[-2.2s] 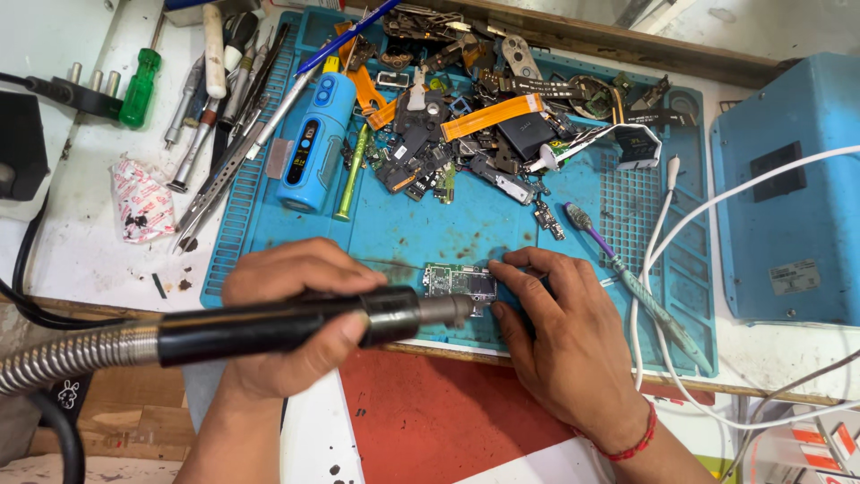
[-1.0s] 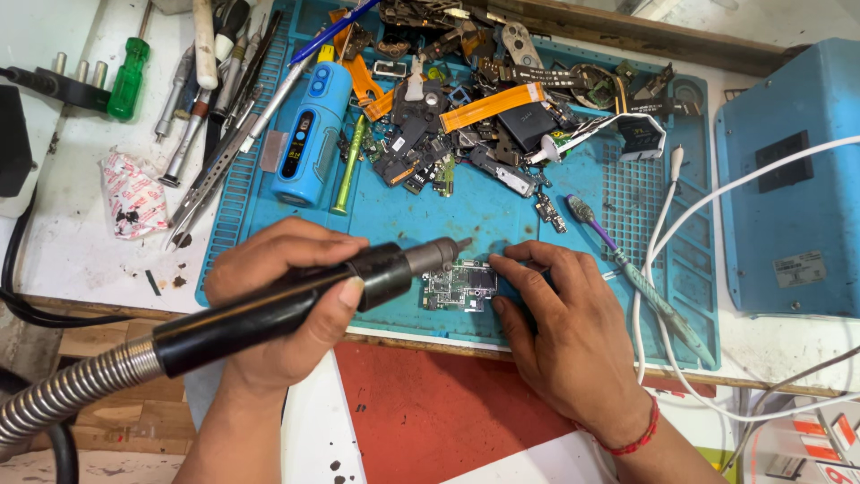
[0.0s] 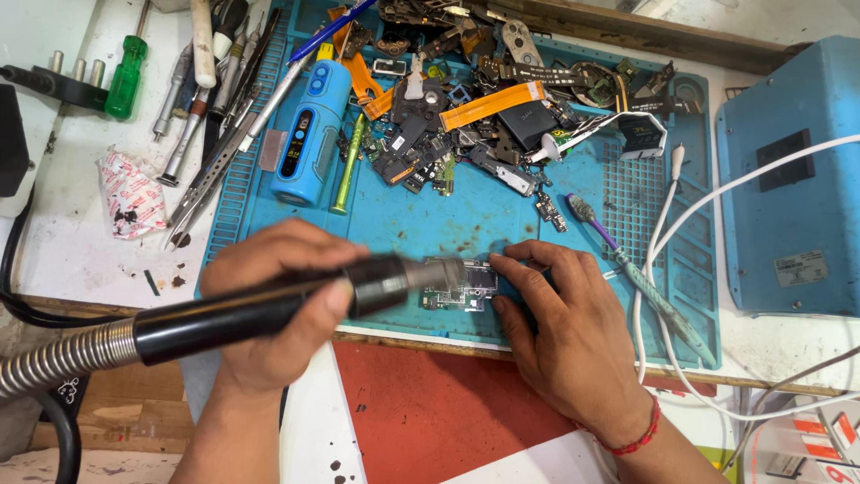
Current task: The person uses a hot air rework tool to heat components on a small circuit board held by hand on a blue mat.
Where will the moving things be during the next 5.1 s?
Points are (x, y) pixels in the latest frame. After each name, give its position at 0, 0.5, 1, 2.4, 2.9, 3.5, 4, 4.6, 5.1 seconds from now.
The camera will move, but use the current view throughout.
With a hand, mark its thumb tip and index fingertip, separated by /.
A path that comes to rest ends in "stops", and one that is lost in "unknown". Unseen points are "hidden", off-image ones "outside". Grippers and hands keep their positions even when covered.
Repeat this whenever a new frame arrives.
black hot air rework gun with metal nozzle: (296, 305) (293, 297) (304, 309) (310, 326) (307, 323) (295, 322) (292, 313) (313, 322) (321, 338)
left hand: (354, 296)/(353, 266) (356, 303)/(357, 270) (361, 307)/(359, 276) (357, 316)/(358, 279) (349, 318)/(354, 282) (307, 310)/(322, 279) (321, 299)/(326, 267) (340, 319)/(343, 283) (346, 329)/(346, 291)
right hand: (503, 302)/(498, 260) (503, 304)/(498, 261) (503, 305)/(498, 261) (500, 305)/(497, 261) (497, 304)/(494, 259) (497, 316)/(497, 271) (498, 318)/(501, 270) (485, 331)/(502, 262) (486, 328)/(502, 265)

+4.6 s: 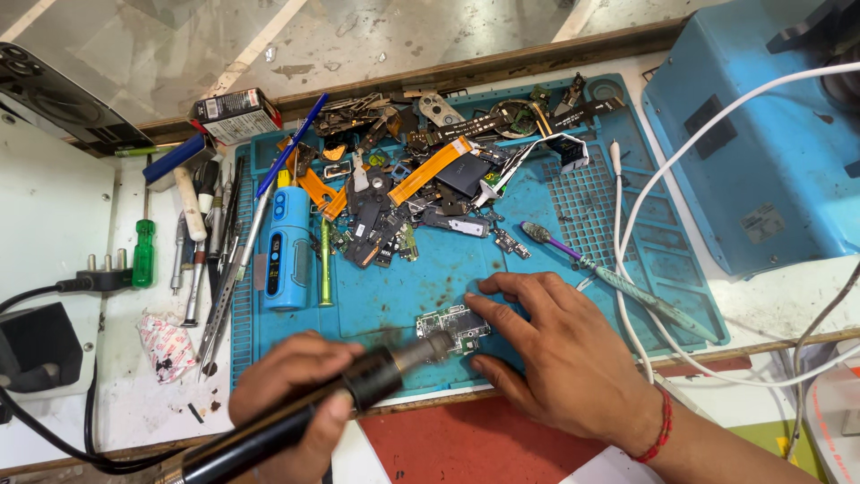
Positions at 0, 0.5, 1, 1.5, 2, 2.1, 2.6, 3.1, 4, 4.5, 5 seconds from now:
black hot air rework gun with metal nozzle: (320, 403) (330, 415) (328, 407) (325, 398) (318, 393) (330, 404) (328, 404) (341, 398) (294, 375) (290, 385) (300, 384)
left hand: (341, 394)/(338, 360) (349, 400)/(343, 366) (351, 397)/(345, 365) (347, 395)/(341, 361) (343, 389)/(335, 359) (357, 401)/(349, 366) (356, 401)/(350, 366) (343, 394)/(335, 366) (314, 358)/(317, 341) (317, 369)/(320, 352) (319, 369)/(323, 349)
right hand: (479, 364)/(473, 297) (479, 362)/(473, 300) (480, 360)/(475, 301) (480, 360)/(475, 301) (479, 360)/(473, 301) (479, 360)/(474, 301) (479, 360)/(474, 300) (480, 355)/(473, 301) (475, 335)/(455, 278) (475, 340)/(450, 290) (475, 341)/(447, 286)

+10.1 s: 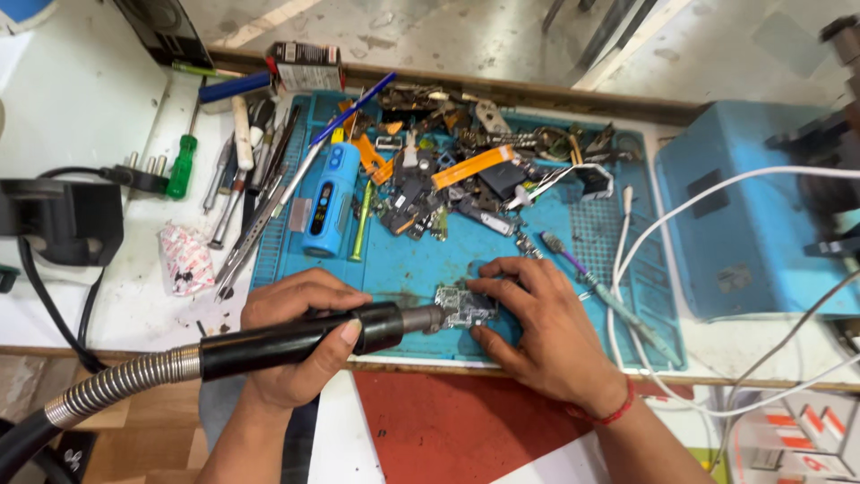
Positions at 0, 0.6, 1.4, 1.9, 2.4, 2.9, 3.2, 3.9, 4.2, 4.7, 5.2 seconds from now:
black hot air rework gun with metal nozzle: (321, 337) (326, 341) (321, 343) (324, 352) (321, 356) (323, 355) (333, 361) (316, 346) (319, 355) (338, 357) (335, 354)
left hand: (353, 326)/(355, 303) (362, 327)/(359, 303) (355, 326)/(353, 310) (356, 340)/(357, 318) (350, 344)/(353, 320) (357, 337)/(357, 318) (361, 346)/(361, 324) (350, 330)/(354, 313) (350, 343)/(356, 321) (360, 350)/(365, 321) (367, 346)/(366, 321)
right hand: (481, 333)/(477, 286) (484, 341)/(478, 290) (487, 345)/(481, 296) (487, 352)/(479, 303) (488, 355)/(479, 305) (487, 354)/(478, 304) (485, 350)/(477, 302) (484, 346)/(475, 297) (486, 349)/(477, 300) (487, 348)/(482, 298) (492, 343)/(489, 290)

